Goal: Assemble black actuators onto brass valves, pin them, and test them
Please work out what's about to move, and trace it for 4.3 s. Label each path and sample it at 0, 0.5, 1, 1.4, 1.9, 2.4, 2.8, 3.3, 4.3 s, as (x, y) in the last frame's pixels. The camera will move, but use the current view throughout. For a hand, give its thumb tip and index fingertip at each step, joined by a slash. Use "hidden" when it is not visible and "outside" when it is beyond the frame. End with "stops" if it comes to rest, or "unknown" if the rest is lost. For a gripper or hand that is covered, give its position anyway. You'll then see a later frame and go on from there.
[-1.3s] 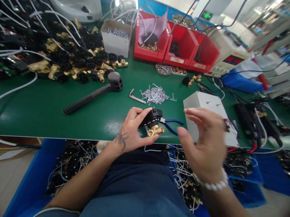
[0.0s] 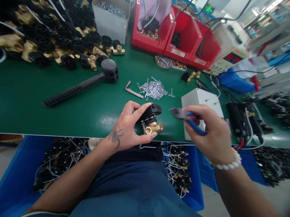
blue-handled cutting pliers: (188, 118) (245, 120) (167, 121) (177, 119) (249, 114) (165, 121) (166, 121) (196, 116) hidden
black actuator with brass valve attached: (151, 118) (151, 117) (151, 116) (151, 118) (152, 117) (151, 117) (151, 117) (152, 117) (167, 123)
left hand: (153, 131)/(151, 103) (153, 131)/(153, 103) (153, 130)/(152, 103) (153, 130)/(152, 104) (154, 130)/(153, 104) (154, 131)/(152, 104) (153, 130)/(153, 104) (154, 131)/(154, 104) (166, 131)/(163, 125)
right hand: (182, 120)/(177, 114) (199, 114)/(201, 107) (178, 122)/(171, 119) (183, 119)/(176, 116) (202, 111)/(203, 106) (180, 122)/(171, 120) (178, 122)/(169, 119) (186, 115)/(182, 111) (172, 126)/(166, 104)

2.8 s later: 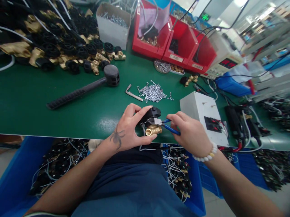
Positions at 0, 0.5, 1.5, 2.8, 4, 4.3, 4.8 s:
blue-handled cutting pliers: (165, 124) (194, 119) hidden (178, 129) stops
black actuator with brass valve attached: (151, 120) (152, 120) (166, 126) (167, 131) (172, 137) (172, 134) (164, 125)
left hand: (153, 133)/(153, 107) (153, 133)/(154, 107) (165, 133)/(162, 127) (169, 127)/(161, 118) (183, 154)/(171, 123) (183, 141)/(167, 119) (156, 108)/(163, 114)
right hand: (177, 125)/(168, 121) (184, 118)/(181, 114) (171, 129)/(166, 107) (202, 102)/(204, 100) (205, 100)/(204, 99) (204, 99)/(204, 99) (207, 97)/(205, 102)

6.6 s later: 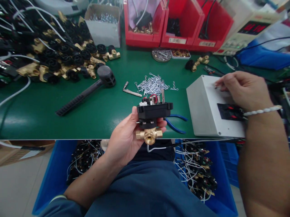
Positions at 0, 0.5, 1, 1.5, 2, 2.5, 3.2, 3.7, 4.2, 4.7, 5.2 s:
black actuator with brass valve attached: (153, 118) (152, 118) (153, 118) (153, 118) (150, 116) (149, 114) (133, 121) (153, 119) (154, 121) (162, 123) (162, 123)
left hand: (135, 110)/(155, 112) (136, 109)/(157, 113) (139, 109)/(157, 113) (138, 108)/(155, 111) (135, 107)/(151, 108) (133, 107)/(150, 107) (140, 116)/(151, 116) (144, 109)/(153, 106) (146, 109)/(145, 99) (160, 128)/(150, 97) (160, 125)/(148, 98)
right hand: (221, 76)/(216, 85) (217, 81)/(215, 86) (213, 85)/(216, 86) (214, 85)/(216, 86) (213, 86)/(215, 86) (213, 85)/(215, 86) (214, 82)/(215, 81) (215, 81)/(213, 83) (214, 81)/(208, 75) (166, 129)/(169, 108) (168, 127)/(167, 110)

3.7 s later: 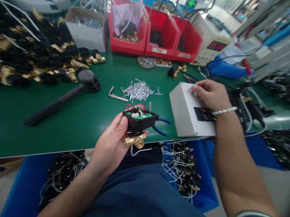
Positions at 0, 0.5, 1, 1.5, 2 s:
black actuator with brass valve attached: (139, 124) (140, 126) (146, 128) (146, 128) (133, 120)
left hand: (129, 114)/(139, 111) (131, 115)/(131, 104) (144, 133)/(135, 103) (145, 130)/(133, 104) (128, 119)/(119, 98)
right hand: (193, 88)/(191, 89) (190, 89)/(186, 82) (150, 134)/(153, 113) (151, 133)/(152, 115) (148, 154)/(144, 150)

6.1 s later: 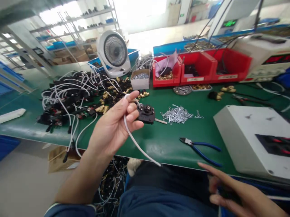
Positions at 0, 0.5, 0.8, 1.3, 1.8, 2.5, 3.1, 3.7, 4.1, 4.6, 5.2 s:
black actuator with white cable: (146, 114) (157, 129) (163, 131) (161, 146) (160, 144) (149, 130) (149, 130) (149, 130) (149, 130) (159, 141) (183, 156)
white test lead with black connector: (229, 196) (203, 189) (203, 191) (212, 193) (219, 187) (238, 173) (227, 173) (223, 175) (217, 179) (210, 184) hidden
left hand: (125, 102)/(138, 94) (167, 130)/(170, 126) (181, 138)/(187, 135) (143, 150)/(141, 137) (163, 146)/(161, 142) (196, 166)/(198, 167) (191, 164)/(195, 164) (191, 166)/(197, 167) (181, 156)/(179, 151) (166, 145)/(158, 129) (197, 181)/(181, 137)
right hand: (211, 187)/(200, 162) (191, 188)/(184, 174) (195, 187)/(187, 183) (201, 187)/(196, 182) (207, 179)/(198, 173) (227, 173)/(219, 161) (233, 175)/(217, 164) (228, 177)/(218, 169) (225, 170)/(216, 164) (241, 111)/(243, 116) (247, 106)/(247, 117)

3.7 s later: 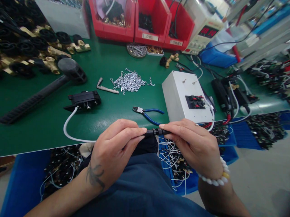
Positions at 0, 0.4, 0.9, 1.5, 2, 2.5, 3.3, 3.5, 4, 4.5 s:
black actuator with white cable: (84, 101) (84, 101) (109, 114) (128, 127) (130, 131) (128, 123) (114, 123) (113, 120) (109, 111) (104, 113)
white test lead with black connector: (163, 131) (159, 135) (154, 140) hidden hidden hidden hidden hidden hidden hidden
left hand: (139, 133)/(144, 132) (129, 125)/(129, 120) (117, 116)/(106, 99) (143, 146)/(126, 102) (146, 153)/(132, 101) (146, 149)/(132, 106) (113, 116)/(112, 120) (104, 105)/(102, 106) outside (10, 85)/(40, 91)
right hand: (167, 132)/(160, 128) (165, 127)/(160, 124) (182, 73)/(182, 79) (186, 68)/(184, 80) (185, 70)/(184, 81) (154, 134)/(152, 83) (113, 132)/(110, 109) (112, 128)/(114, 106) (118, 116)/(120, 100) (115, 121)/(117, 107)

